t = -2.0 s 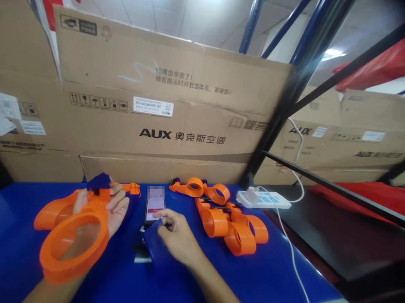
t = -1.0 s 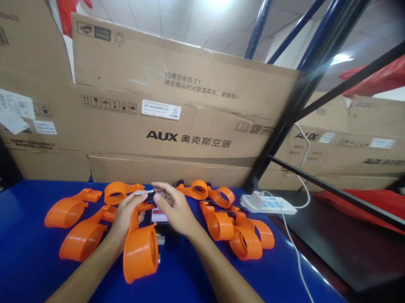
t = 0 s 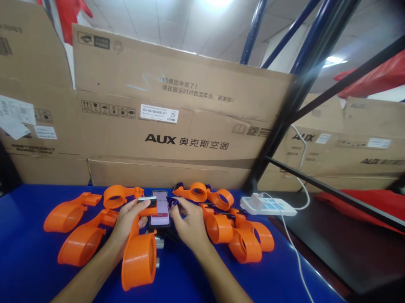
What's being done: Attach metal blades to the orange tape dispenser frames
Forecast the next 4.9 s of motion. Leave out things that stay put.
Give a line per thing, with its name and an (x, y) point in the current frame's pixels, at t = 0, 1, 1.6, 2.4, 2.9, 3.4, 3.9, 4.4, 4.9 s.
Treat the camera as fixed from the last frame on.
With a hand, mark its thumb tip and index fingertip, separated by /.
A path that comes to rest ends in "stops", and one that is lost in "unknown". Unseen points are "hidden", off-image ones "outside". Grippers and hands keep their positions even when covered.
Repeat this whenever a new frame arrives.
orange tape dispenser frame: (139, 251) (137, 253) (143, 257) (136, 248) (122, 242) (130, 253) (140, 265) (134, 257) (128, 249)
black roller: (152, 203) (152, 204) (161, 208) (176, 214) (171, 206) (159, 234) hidden hidden hidden
metal blade: (146, 199) (146, 200) (150, 202) (148, 196) (151, 200) (155, 205) (159, 209) (154, 228) hidden
left hand: (150, 200)/(148, 206) (150, 200)/(151, 206) (155, 201)/(156, 204) (145, 196)/(145, 205) (136, 192)/(138, 194) unknown
right hand: (174, 205)/(167, 201) (183, 224)/(177, 222) (166, 214)/(162, 207) (180, 217)/(179, 216) (175, 212)/(173, 209) (158, 235)/(158, 232) (166, 210)/(164, 212) (162, 229)/(160, 234) (156, 227)/(153, 227)

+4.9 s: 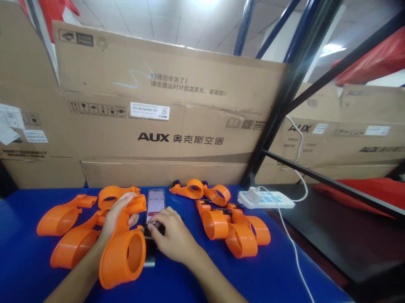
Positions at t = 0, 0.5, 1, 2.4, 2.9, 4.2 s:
orange tape dispenser frame: (123, 248) (136, 232) (160, 202) (185, 210) stops
orange tape dispenser frame: (213, 222) (213, 222) (213, 222) hidden (211, 209) (144, 250)
left hand: (135, 194)/(135, 205) (126, 190)/(133, 194) (141, 196)/(138, 189) (134, 193)/(141, 194) (138, 196)/(142, 196) (148, 202)/(151, 199)
right hand: (151, 225)/(148, 226) (145, 233)/(149, 199) (165, 208)/(170, 187) (196, 202)/(196, 194) (205, 206)/(199, 197) (170, 212)/(167, 203)

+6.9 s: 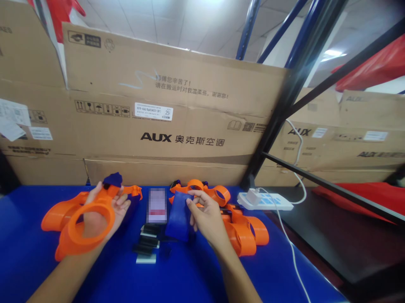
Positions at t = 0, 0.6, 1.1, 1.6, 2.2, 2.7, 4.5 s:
orange tape dispenser frame: (89, 221) (90, 216) (131, 229) (143, 241) (130, 248) (124, 247) (121, 242)
blue plastic guard: (179, 217) (135, 199) hidden hidden hidden hidden hidden
black roller: hidden hidden (135, 187) (144, 197) (146, 199) (147, 201) (154, 229)
left hand: (106, 184)/(115, 185) (92, 182)/(103, 186) (133, 188)/(133, 193) (145, 196)/(147, 199) (145, 196)/(136, 220) (145, 197)/(140, 214) (136, 192)/(135, 211)
right hand: (186, 197)/(188, 193) (141, 186)/(138, 187) (147, 189)/(144, 179) (153, 206)/(150, 185) (152, 209)/(151, 187) (160, 202)/(152, 195) (157, 229)/(158, 227)

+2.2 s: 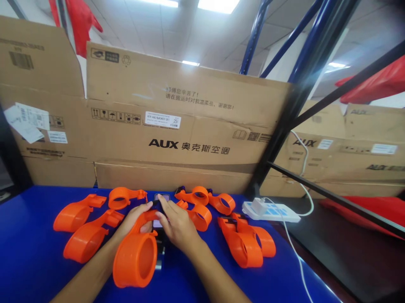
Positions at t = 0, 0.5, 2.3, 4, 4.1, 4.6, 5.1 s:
orange tape dispenser frame: (135, 252) (130, 251) (128, 246) (140, 224) (147, 214) (166, 209) (229, 272)
black roller: (153, 204) (154, 206) (160, 234) hidden hidden hidden hidden
left hand: (152, 200)/(142, 225) (152, 201)/(147, 219) (144, 196)/(142, 215) (131, 189)/(141, 194) (135, 190)/(143, 193) (148, 198)/(147, 204) (151, 202)/(154, 210)
right hand: (159, 214)/(159, 192) (167, 207)/(159, 200) (162, 234)/(164, 232) (148, 247)/(149, 221) (157, 230)/(156, 214) (174, 217)/(176, 198) (233, 276)/(242, 263)

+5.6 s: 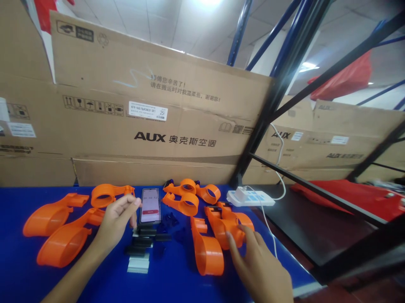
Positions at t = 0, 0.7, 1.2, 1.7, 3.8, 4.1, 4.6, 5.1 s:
orange tape dispenser frame: (228, 231) (236, 217) (149, 234) (143, 249) hidden (76, 232) (80, 239) (105, 244)
blue plastic guard: hidden hidden hidden hidden (179, 209) (162, 223) (125, 209) hidden
left hand: (139, 199)/(141, 205) (143, 204)/(147, 206) (144, 204)/(155, 205) (151, 208)/(161, 215) unknown
right hand: (231, 231)/(238, 226) (237, 227)/(249, 217) (194, 250)/(184, 231) (194, 227)/(192, 215) (187, 208)/(183, 193) (169, 218)/(164, 197) (121, 206)/(127, 195) (150, 194)/(147, 187)

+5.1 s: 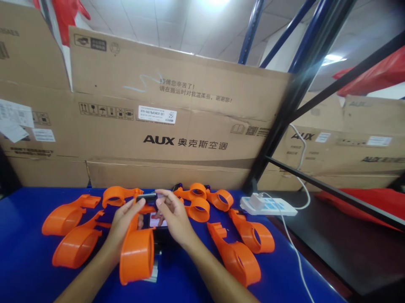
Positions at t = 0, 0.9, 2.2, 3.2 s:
orange tape dispenser frame: (114, 250) (152, 261) (140, 263) (129, 257)
right hand: (159, 199)/(156, 192) (165, 219)/(163, 198) (168, 217)/(161, 209) (178, 223)/(171, 222)

